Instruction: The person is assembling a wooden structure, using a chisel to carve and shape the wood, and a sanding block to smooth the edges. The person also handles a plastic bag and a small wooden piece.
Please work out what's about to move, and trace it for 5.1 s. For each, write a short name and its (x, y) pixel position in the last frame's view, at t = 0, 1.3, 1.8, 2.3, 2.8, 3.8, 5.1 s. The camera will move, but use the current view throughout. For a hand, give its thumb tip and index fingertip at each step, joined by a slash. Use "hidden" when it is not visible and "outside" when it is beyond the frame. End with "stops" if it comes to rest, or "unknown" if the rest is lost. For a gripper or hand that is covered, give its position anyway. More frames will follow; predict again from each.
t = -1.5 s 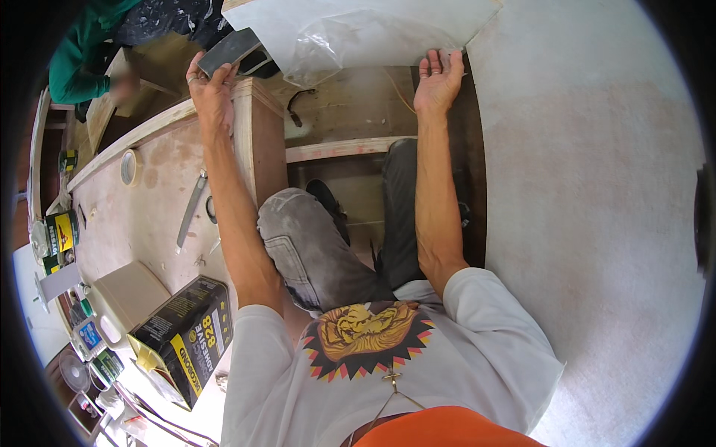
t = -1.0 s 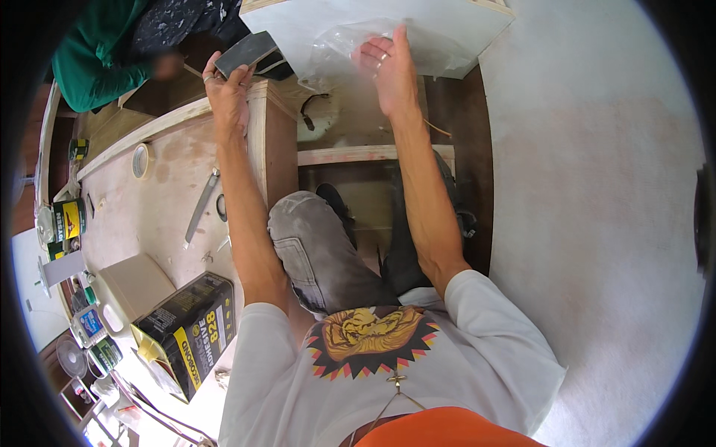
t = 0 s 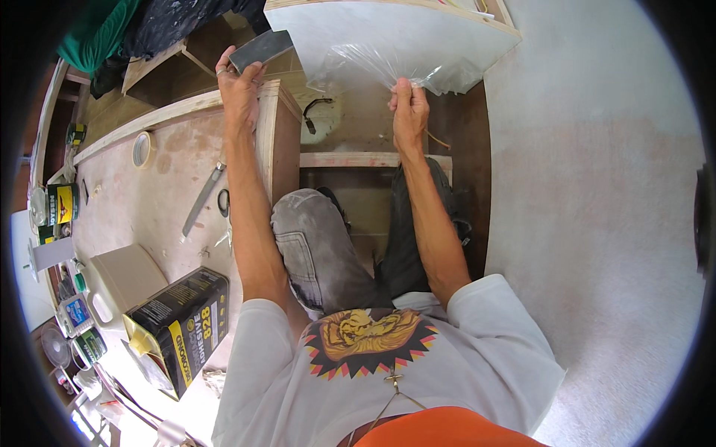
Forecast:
clear plastic film: (389, 70) (403, 101) (418, 83) (406, 81) (381, 151) (433, 111) (432, 91)
right hand: (402, 81)/(394, 91) (400, 125)/(395, 128) (429, 98)/(442, 94) (375, 82)/(385, 81) (383, 149)/(386, 149) (460, 90)/(453, 96) (427, 80)/(422, 88)

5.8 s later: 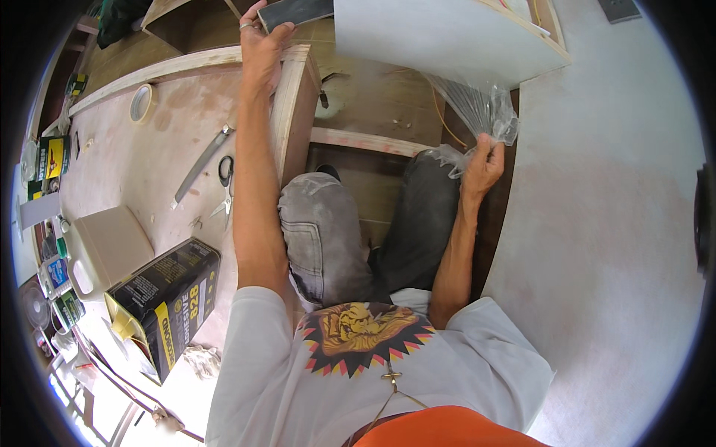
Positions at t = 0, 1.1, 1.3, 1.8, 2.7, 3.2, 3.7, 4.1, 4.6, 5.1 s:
clear plastic film: (481, 121) (439, 88) (439, 91) (454, 124) (462, 94) (450, 110) (457, 104) (463, 118) (461, 124) (471, 116)
right hand: (485, 136)/(479, 145) (425, 67)/(429, 75) (433, 74)/(434, 78) (478, 122)/(482, 121) (473, 79)/(477, 77) (468, 88)/(470, 90) (473, 81)/(471, 89) (478, 104)/(474, 111) (485, 121)/(477, 125) (497, 118)/(490, 118)

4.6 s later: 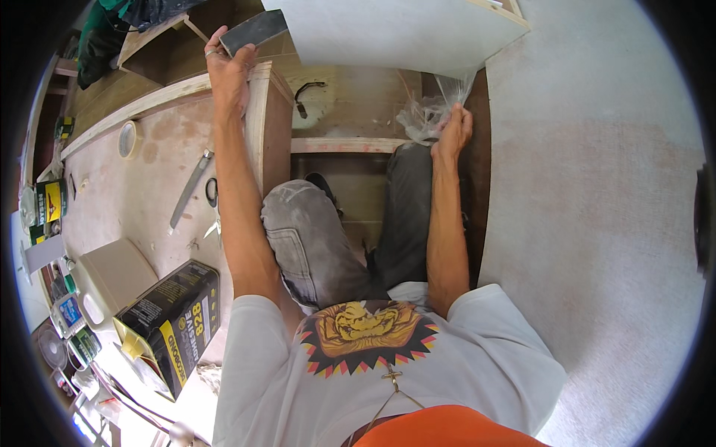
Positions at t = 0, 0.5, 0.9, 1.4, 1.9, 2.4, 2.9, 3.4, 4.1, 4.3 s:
clear plastic film: (434, 112) (441, 101) (446, 97) (452, 107) (403, 124) (365, 147) (359, 130) (345, 119) stops
right hand: (458, 104)/(451, 110) (468, 99)/(462, 101) (468, 91)/(464, 95) (472, 110)/(466, 112) (427, 125)/(426, 125) (384, 124)/(374, 122) (354, 129)/(356, 121) (353, 92)/(357, 91) (451, 73)/(475, 67) (445, 74)/(474, 65)

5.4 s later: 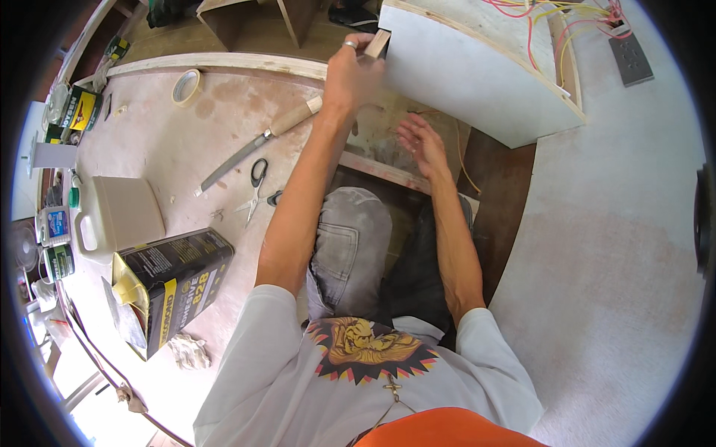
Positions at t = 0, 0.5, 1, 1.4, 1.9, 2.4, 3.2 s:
left hand: (377, 57)/(368, 35) (381, 59)/(365, 39) (383, 50)/(364, 33) (385, 51)/(364, 33) (387, 53)/(363, 33) (388, 55)/(365, 36) (381, 64)/(364, 51)
right hand: (413, 126)/(410, 114) (435, 130)/(431, 119) (426, 134)/(422, 124) (423, 135)/(420, 126) (421, 136)/(419, 127) (421, 137)/(419, 127) (415, 139)/(414, 130)

